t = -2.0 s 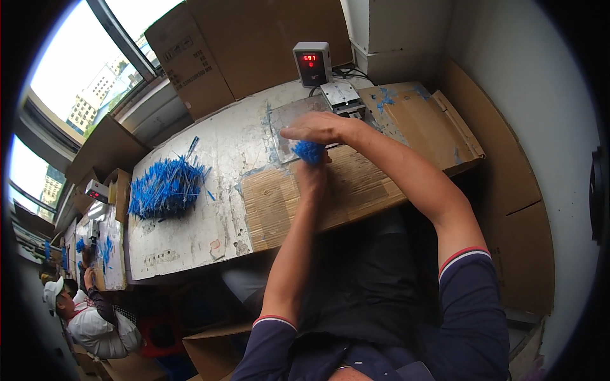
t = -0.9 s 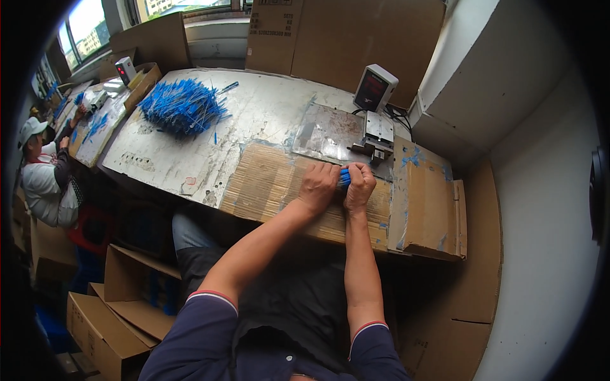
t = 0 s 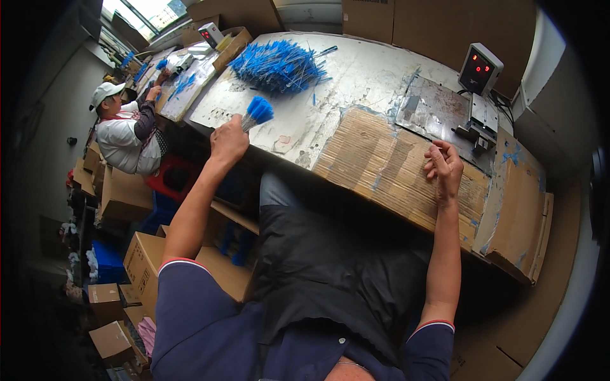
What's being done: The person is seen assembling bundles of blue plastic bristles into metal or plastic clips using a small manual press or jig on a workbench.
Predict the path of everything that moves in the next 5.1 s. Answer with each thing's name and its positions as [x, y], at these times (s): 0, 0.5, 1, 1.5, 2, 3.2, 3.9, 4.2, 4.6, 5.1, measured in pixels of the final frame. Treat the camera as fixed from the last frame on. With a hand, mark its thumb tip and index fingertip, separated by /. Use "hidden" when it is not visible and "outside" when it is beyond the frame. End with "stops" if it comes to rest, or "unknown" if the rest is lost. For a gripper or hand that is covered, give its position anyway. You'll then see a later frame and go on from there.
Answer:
bundle of blue-bristled wire brushes: [256, 113] [199, 112] [212, 111] [195, 112] [271, 152] [286, 156] [203, 117] [185, 111] [221, 132] [183, 108]
left hand: [243, 128]/[240, 125] [217, 126]/[212, 128] [203, 124]/[197, 126] [211, 126]/[206, 129] [282, 168]/[286, 175] [286, 169]/[277, 169] [211, 136]/[208, 134] [201, 124]/[194, 123] [206, 128]/[202, 127] [198, 120]/[194, 120]
right hand: [436, 146]/[434, 143] [426, 150]/[426, 149] [428, 152]/[426, 152] [429, 148]/[427, 148] [387, 155]/[386, 150] [337, 145]/[352, 131] [408, 148]/[410, 146] [410, 147]/[412, 146] [411, 144]/[413, 144] [412, 148]/[413, 149]

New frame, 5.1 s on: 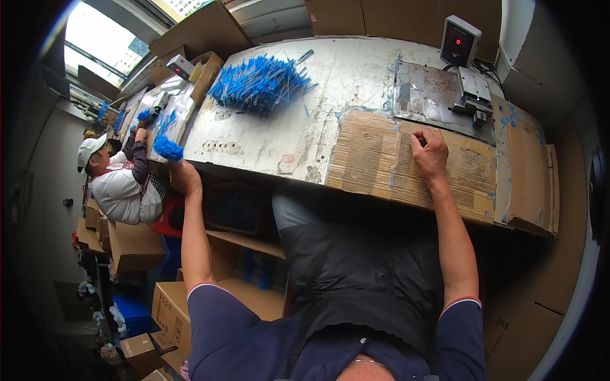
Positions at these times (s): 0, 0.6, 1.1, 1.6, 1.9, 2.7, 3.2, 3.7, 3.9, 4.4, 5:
bundle of blue-bristled wire brushes: [170, 150] [221, 154] [370, 129] [411, 92] [415, 91] [415, 93] [401, 97] stops
left hand: [188, 159]/[184, 161] [234, 163]/[235, 169] [383, 159]/[375, 166] [383, 92]/[388, 107] [389, 102]/[391, 115] [399, 110]/[397, 118] [384, 93]/[385, 85] stops
right hand: [414, 137]/[415, 138] [414, 135]/[415, 135] [355, 146]/[351, 135] [395, 96]/[395, 97] [399, 98]/[400, 96] [397, 96]/[402, 90] [387, 107]/[388, 100] [391, 103]/[388, 96] stops

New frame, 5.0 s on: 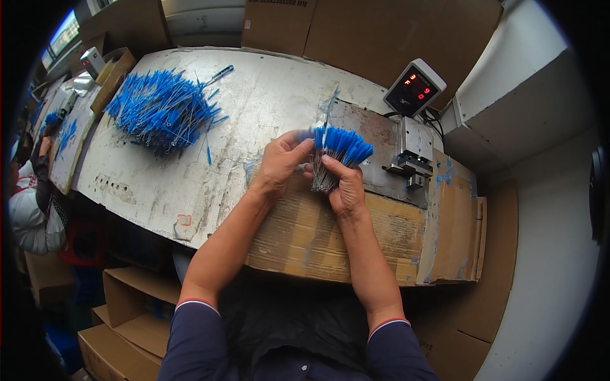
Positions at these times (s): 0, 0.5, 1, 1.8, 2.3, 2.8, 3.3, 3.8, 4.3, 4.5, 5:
bundle of blue-bristled wire brushes: [335, 152] [337, 152] [329, 152] [330, 153] [324, 153] stops

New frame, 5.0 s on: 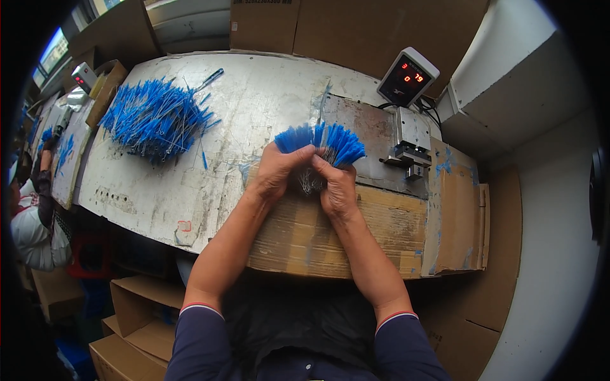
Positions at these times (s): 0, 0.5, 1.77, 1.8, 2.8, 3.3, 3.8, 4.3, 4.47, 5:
left hand: [312, 148]/[313, 140] [306, 142]/[308, 131] [292, 136]/[294, 139] [288, 134]/[291, 137] [303, 138]/[301, 124] [304, 142]/[302, 130] [310, 147]/[311, 140] [312, 147]/[307, 142] [306, 141]/[304, 136] [304, 142]/[302, 129]
right hand: [314, 158]/[318, 149] [319, 153]/[325, 147] [316, 158]/[315, 154] [316, 158]/[315, 154] [313, 158]/[313, 149] [317, 155]/[315, 147] [309, 162]/[311, 150] [308, 164]/[303, 152] [312, 160]/[307, 149] [312, 160]/[309, 148]

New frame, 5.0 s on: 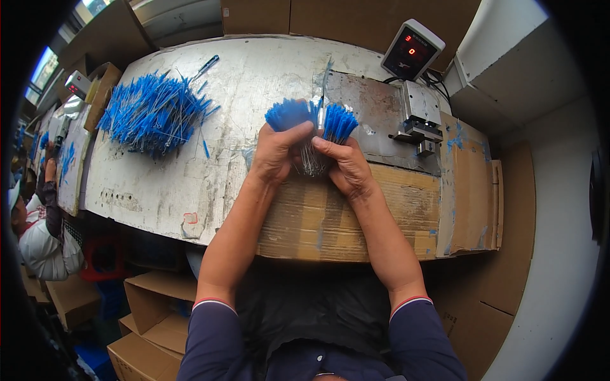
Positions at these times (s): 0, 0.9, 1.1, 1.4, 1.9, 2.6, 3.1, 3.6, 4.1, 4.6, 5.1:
bundle of blue-bristled wire brushes: [313, 127] [310, 127] [313, 127] [309, 125] [309, 125] [311, 126] [310, 125] [306, 124] [308, 134] [306, 135] [307, 148]
left hand: [308, 122]/[305, 108] [311, 124]/[305, 114] [317, 128]/[311, 112] [308, 122]/[302, 109] [309, 124]/[302, 102] [308, 123]/[301, 105] [313, 128]/[307, 105] [311, 126]/[305, 104] [323, 152]/[318, 113] [319, 160]/[302, 92] [343, 170]/[340, 132]
right hand: [318, 139]/[313, 127] [317, 138]/[310, 128] [313, 144]/[309, 131] [321, 138]/[311, 126] [317, 137]/[306, 129] [318, 135]/[315, 126] [318, 138]/[310, 127] [316, 137]/[306, 124] [299, 155]/[298, 136] [292, 153]/[293, 136] [281, 162]/[278, 151]

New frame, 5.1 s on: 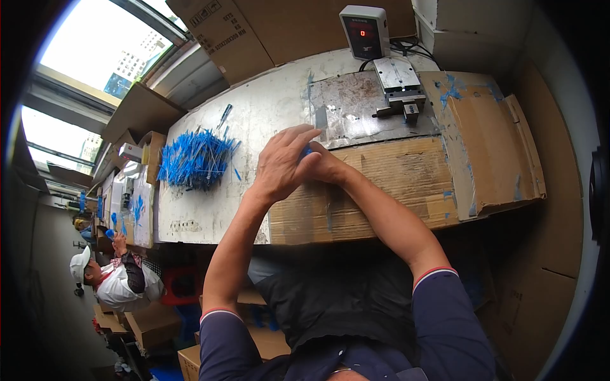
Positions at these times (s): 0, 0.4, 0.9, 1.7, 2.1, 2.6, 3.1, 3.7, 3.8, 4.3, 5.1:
bundle of blue-bristled wire brushes: [306, 150] [298, 148] [291, 147] [281, 147] [296, 152] [295, 147] [305, 131] [286, 171] [276, 202] [270, 286] [279, 291]
left hand: [318, 157]/[313, 129] [298, 138]/[303, 113] [327, 161]/[326, 134] [237, 143]/[262, 127] [298, 138]/[293, 116] [286, 125]/[283, 100] [300, 167]/[286, 156] [304, 198]/[296, 185] [297, 225]/[295, 211] [288, 303]/[281, 286] [286, 305]/[283, 304]
right hand: [287, 167]/[285, 160] [287, 165]/[285, 160] [285, 157]/[284, 150] [283, 157]/[282, 157] [281, 163]/[281, 165] [288, 168]/[286, 163] [290, 147]/[288, 141] [282, 190]/[278, 187] [274, 221]/[270, 220] [271, 301]/[274, 296] [249, 293]/[245, 275]

